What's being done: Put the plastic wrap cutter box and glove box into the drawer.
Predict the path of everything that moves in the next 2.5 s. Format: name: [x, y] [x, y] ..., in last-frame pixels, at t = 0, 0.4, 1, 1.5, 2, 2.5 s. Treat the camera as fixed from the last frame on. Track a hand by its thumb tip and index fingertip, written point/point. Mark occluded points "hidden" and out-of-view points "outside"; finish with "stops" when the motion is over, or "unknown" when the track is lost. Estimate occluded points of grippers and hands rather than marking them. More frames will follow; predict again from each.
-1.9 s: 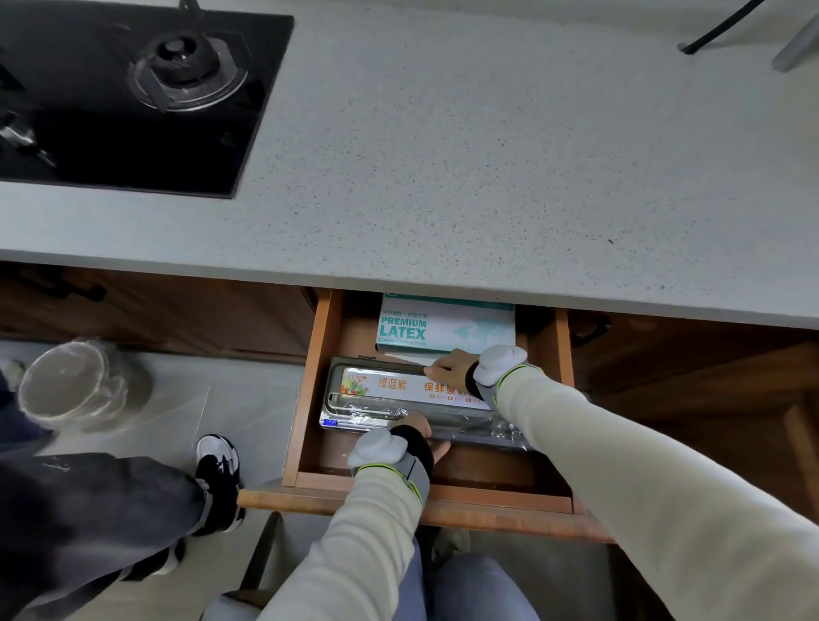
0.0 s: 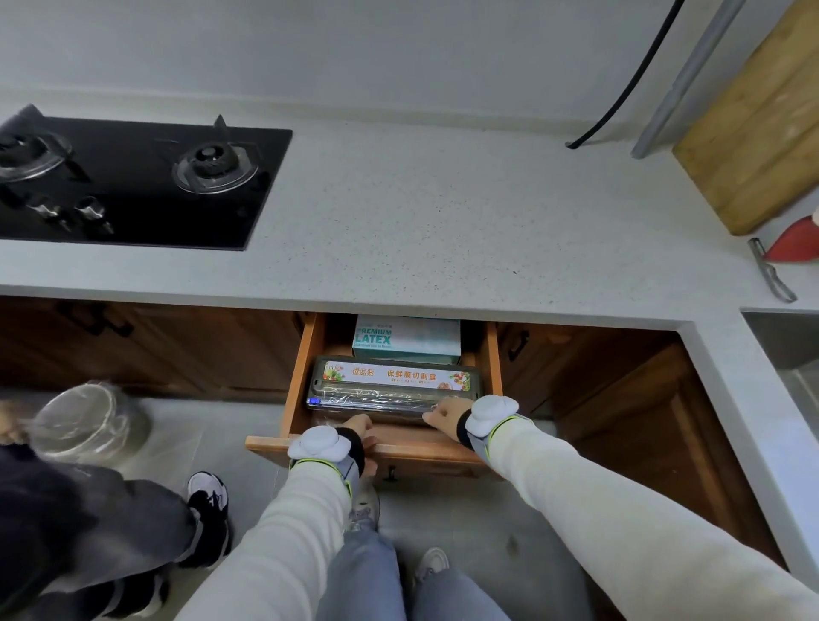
wooden drawer: [399, 438] [397, 393] [395, 338] [411, 322] [413, 319] [407, 310]
right hand: [424, 411]/[434, 417] [433, 395]/[439, 408] [432, 360]/[444, 363] [431, 335]/[443, 319] [426, 331]/[439, 321] [425, 320]/[436, 331]

